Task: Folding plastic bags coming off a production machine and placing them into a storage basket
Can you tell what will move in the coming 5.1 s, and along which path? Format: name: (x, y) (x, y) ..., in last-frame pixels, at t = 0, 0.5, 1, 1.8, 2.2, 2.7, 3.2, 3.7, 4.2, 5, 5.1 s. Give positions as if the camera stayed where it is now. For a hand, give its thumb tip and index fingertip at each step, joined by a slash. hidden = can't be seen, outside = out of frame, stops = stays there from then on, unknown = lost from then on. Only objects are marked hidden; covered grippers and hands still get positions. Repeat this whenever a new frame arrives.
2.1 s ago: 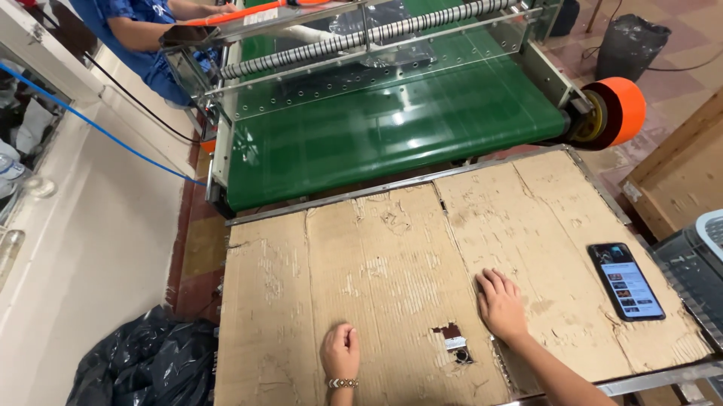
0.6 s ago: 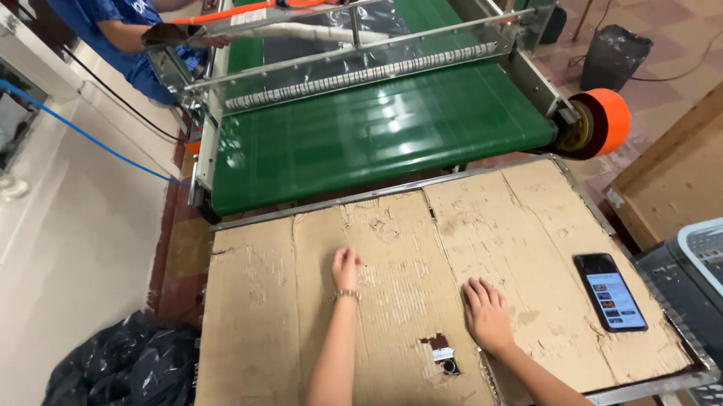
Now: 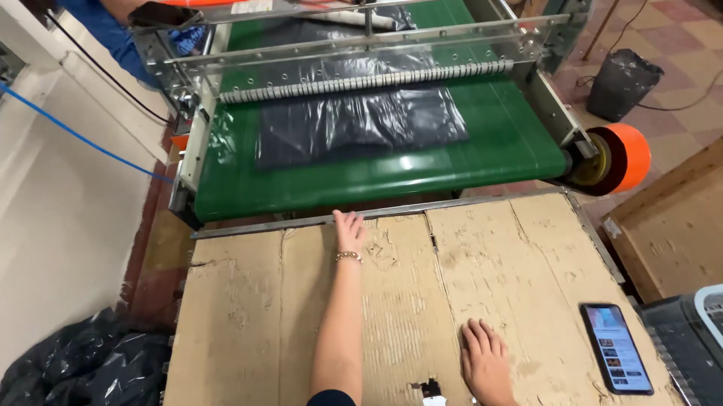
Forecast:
black plastic bag: (359, 113) (393, 229) outside (360, 337) (365, 347) (370, 341) (389, 298) (383, 238) (374, 253) (373, 256) (371, 260)
left hand: (330, 213)/(345, 212) (310, 270)/(314, 281) outside outside outside outside (376, 359)/(364, 322) (341, 265)/(327, 240) (341, 227)/(342, 230) (255, 277)/(251, 263) (253, 280)/(244, 261)
right hand: (463, 349)/(463, 325) (491, 327)/(495, 311) outside (521, 352)/(518, 357) (538, 374)/(539, 381) outside (389, 350)/(394, 312) (401, 244)/(408, 218) (455, 200)/(465, 193) (490, 264)/(485, 256) (493, 265)/(490, 256)

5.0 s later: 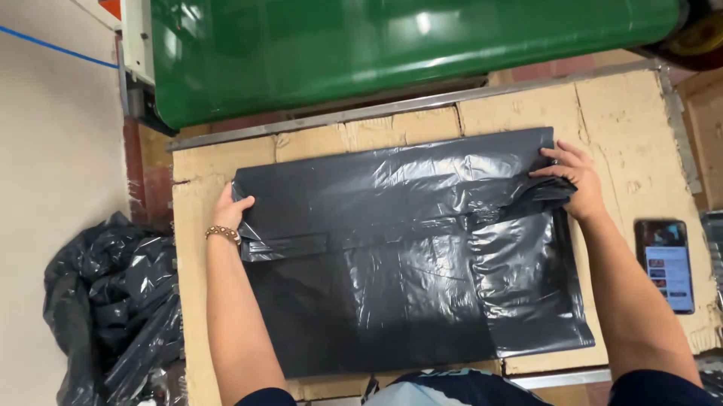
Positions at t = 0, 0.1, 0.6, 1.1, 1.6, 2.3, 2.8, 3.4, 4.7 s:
black plastic bag: (407, 254) (405, 256) (405, 261) (396, 261) (405, 304) (417, 315) (427, 301) (442, 329) (593, 378)
left hand: (254, 197)/(246, 180) (252, 201)/(238, 179) (328, 179)/(312, 157) (231, 202)/(223, 195) (260, 370)/(261, 370) (366, 299)/(336, 274) (298, 301)/(257, 282) (404, 354)/(401, 348) (552, 316)/(539, 303)
right hand: (538, 183)/(533, 173) (542, 183)/(539, 172) (442, 168)/(450, 134) (552, 154)/(557, 148) (555, 323)/(550, 316) (445, 294)/(468, 256) (498, 251)/(538, 220) (385, 394)/(382, 374) (554, 372)/(546, 350)

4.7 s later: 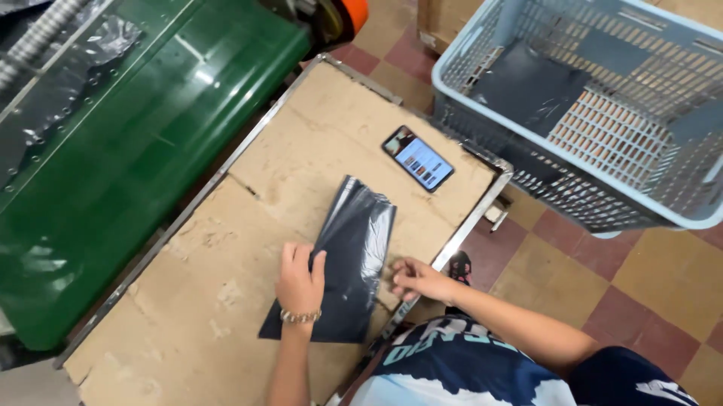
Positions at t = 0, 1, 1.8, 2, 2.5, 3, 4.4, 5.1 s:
black plastic bag: (345, 268) (562, 12) (534, 68) (525, 78) (516, 90) hidden hidden hidden
left hand: (323, 250)/(314, 249) (378, 197)/(373, 193) (357, 264)/(355, 261) (344, 286)/(344, 282) (291, 364)/(318, 373) (263, 383)/(263, 374) (246, 347)/(241, 344) (245, 349)/(243, 346)
right hand: (394, 278)/(393, 267) (580, 35)/(583, 32) (519, 109)/(509, 87) (497, 139)/(485, 137) (392, 171)/(385, 171) (321, 264)/(314, 239) (315, 262)/(311, 234) (315, 266)/(310, 234)

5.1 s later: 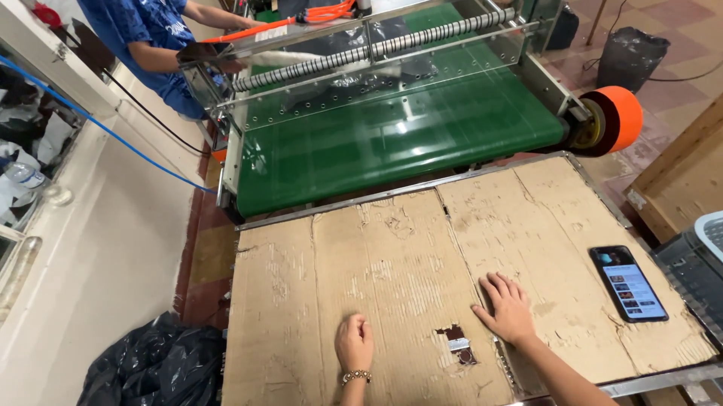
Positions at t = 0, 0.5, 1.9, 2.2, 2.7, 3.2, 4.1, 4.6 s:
black plastic bag: (352, 62) (352, 62) (352, 62) (352, 62) (352, 62) (352, 62) (380, 177) (392, 288)
left hand: (365, 323)/(365, 320) (364, 322)/(365, 321) (364, 323)/(365, 323) (363, 323)/(365, 323) (366, 313)/(366, 312) (378, 222)/(378, 227) (347, 234)/(351, 242) unknown
right hand: (470, 304)/(480, 276) (471, 304)/(480, 276) (473, 303)/(477, 279) (473, 303)/(476, 279) (473, 304)/(476, 281) (474, 307)/(477, 283) (505, 268)/(504, 250) (561, 317)/(557, 317)

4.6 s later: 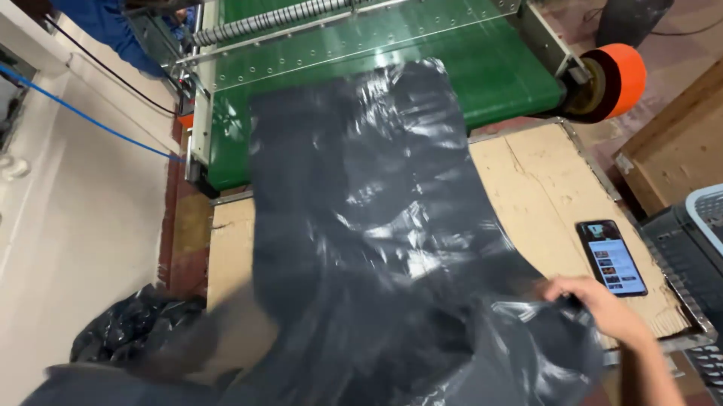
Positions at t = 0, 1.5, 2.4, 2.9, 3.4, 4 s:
black plastic bag: (378, 265) (374, 234) (387, 212) (387, 214) (392, 220) (388, 228)
right hand: (553, 308)/(549, 307) (420, 367)/(409, 332) (402, 208)/(397, 186) (449, 134)/(460, 130) (485, 183)/(483, 182) (405, 204)/(405, 180)

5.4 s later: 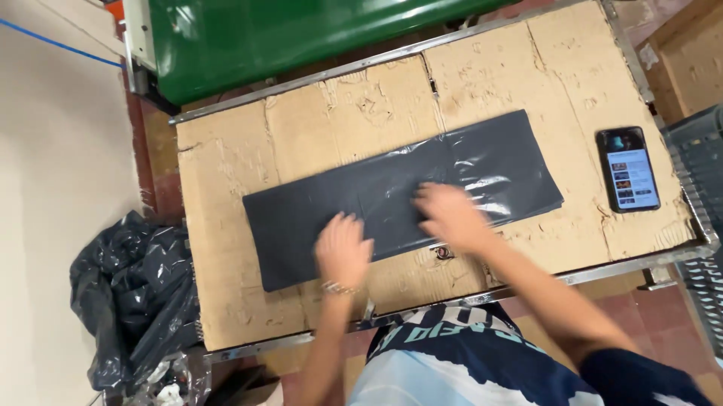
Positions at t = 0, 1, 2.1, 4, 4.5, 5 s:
black plastic bag: (401, 201) (402, 191) (470, 199) outside outside outside
left hand: (367, 243)/(359, 227) (316, 250)/(282, 223) (396, 202)/(389, 206) unknown
right hand: (425, 229)/(423, 205) (473, 163)/(500, 131) (470, 259)/(468, 259) outside outside outside

